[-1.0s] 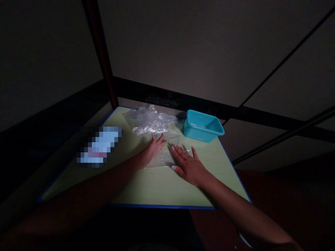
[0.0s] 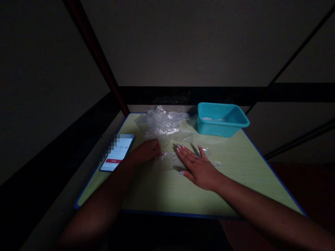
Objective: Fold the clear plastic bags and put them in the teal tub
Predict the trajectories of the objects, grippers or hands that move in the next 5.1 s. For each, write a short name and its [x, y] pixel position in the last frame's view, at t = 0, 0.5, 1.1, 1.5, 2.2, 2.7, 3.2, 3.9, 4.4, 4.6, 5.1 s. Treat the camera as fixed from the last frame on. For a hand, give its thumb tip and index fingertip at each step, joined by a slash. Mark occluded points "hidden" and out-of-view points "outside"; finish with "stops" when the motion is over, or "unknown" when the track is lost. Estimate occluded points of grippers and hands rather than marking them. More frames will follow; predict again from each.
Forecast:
clear plastic bag: [178, 160] [177, 160] [177, 159] [181, 159] [183, 159] [182, 159] [183, 159] [186, 162] stops
left hand: [163, 155]/[159, 151] [163, 153]/[164, 149] [168, 152]/[168, 148] [168, 149]/[168, 146] [169, 155]/[174, 147] [171, 164]/[171, 162] [173, 163]/[169, 163] [179, 168]/[181, 162] [179, 163]/[183, 154] [180, 164]/[183, 151] [180, 162]/[183, 147]
right hand: [180, 171]/[175, 151] [178, 172]/[175, 152] [180, 168]/[175, 154] [172, 199]/[168, 170] [173, 199]/[171, 165] [176, 203]/[169, 168] [188, 158]/[186, 143] [192, 152]/[187, 139] [194, 152]/[189, 141] [194, 154]/[188, 142] [196, 151]/[189, 142]

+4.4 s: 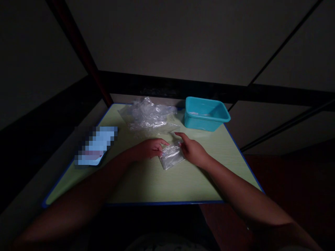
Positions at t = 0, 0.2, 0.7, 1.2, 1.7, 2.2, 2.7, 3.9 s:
left hand: [165, 156]/[169, 147] [166, 156]/[169, 144] [166, 155]/[169, 140] [175, 169]/[181, 150] [173, 165]/[179, 152] [173, 166]/[180, 155] [173, 167]/[178, 160] [191, 172]/[188, 150]
right hand: [180, 145]/[175, 134] [180, 147]/[175, 136] [182, 144]/[176, 136] [179, 148]/[175, 137] [183, 144]/[179, 136] [185, 142]/[182, 134] [172, 161]/[171, 142] [179, 160]/[178, 140]

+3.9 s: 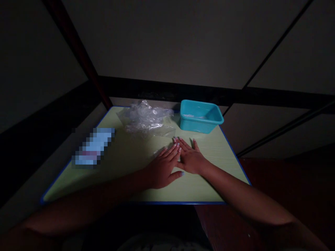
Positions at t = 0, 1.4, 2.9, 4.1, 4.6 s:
clear plastic bag: hidden [169, 157] [168, 157] [169, 154] [168, 148]
left hand: [183, 173]/[182, 151] [159, 175]/[168, 165] [154, 174]/[162, 161] [153, 173]/[164, 161] [160, 152]/[166, 152]
right hand: [173, 161]/[173, 142] [166, 172]/[162, 150] [175, 158]/[170, 139] [175, 162]/[168, 147] [175, 168]/[168, 145]

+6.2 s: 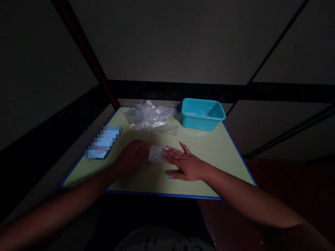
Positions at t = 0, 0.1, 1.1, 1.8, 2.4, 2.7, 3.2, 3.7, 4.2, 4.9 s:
left hand: [149, 150]/[151, 147] [154, 164]/[159, 151] [152, 151]/[151, 141] [161, 166]/[162, 150] [151, 148]/[148, 143] [153, 151]/[152, 152] [158, 156]/[148, 162] [157, 156]/[147, 160] stops

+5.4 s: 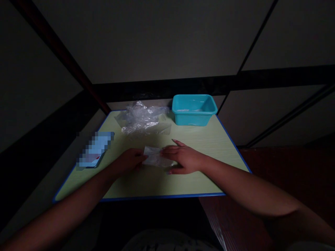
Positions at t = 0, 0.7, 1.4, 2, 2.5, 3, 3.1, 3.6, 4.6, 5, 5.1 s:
clear plastic bag: [157, 157] [160, 156] [156, 153] [155, 153] [164, 155] [162, 153] [162, 155] [163, 155] [164, 156] [159, 155] [159, 155]
left hand: [149, 156]/[142, 163] [155, 155]/[153, 156] [151, 149]/[155, 146] [151, 149]/[152, 141] [163, 163]/[167, 149] [160, 160]/[164, 147] [161, 161]/[166, 148] [168, 165]/[167, 152] [162, 163]/[163, 146] [181, 186]/[179, 155] [182, 180]/[178, 153]
right hand: [170, 174]/[159, 156] [170, 177]/[159, 160] [171, 182]/[157, 158] [167, 179]/[156, 160] [165, 183]/[159, 166] [168, 158]/[167, 159] [170, 151]/[172, 157] [167, 161]/[159, 151] [170, 183]/[160, 168] [172, 184]/[160, 167] [173, 184]/[160, 167]

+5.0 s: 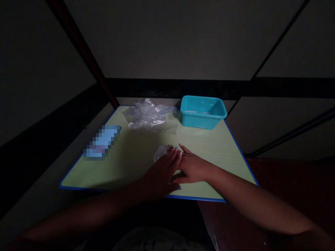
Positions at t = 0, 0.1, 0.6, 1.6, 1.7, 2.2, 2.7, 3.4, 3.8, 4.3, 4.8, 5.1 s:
left hand: [183, 188]/[183, 156] [184, 182]/[182, 154] [167, 174]/[166, 154] [168, 168]/[167, 151] [168, 166]/[166, 149] [163, 160]/[166, 147] [166, 151]/[169, 140] [156, 157]/[162, 145] [157, 158]/[162, 145] [159, 162]/[167, 152] [180, 161]/[179, 143] [181, 164]/[180, 144]
right hand: [174, 184]/[163, 166] [174, 184]/[162, 166] [173, 190]/[163, 167] [173, 193]/[163, 167] [173, 193]/[164, 168] [174, 194]/[162, 166] stops

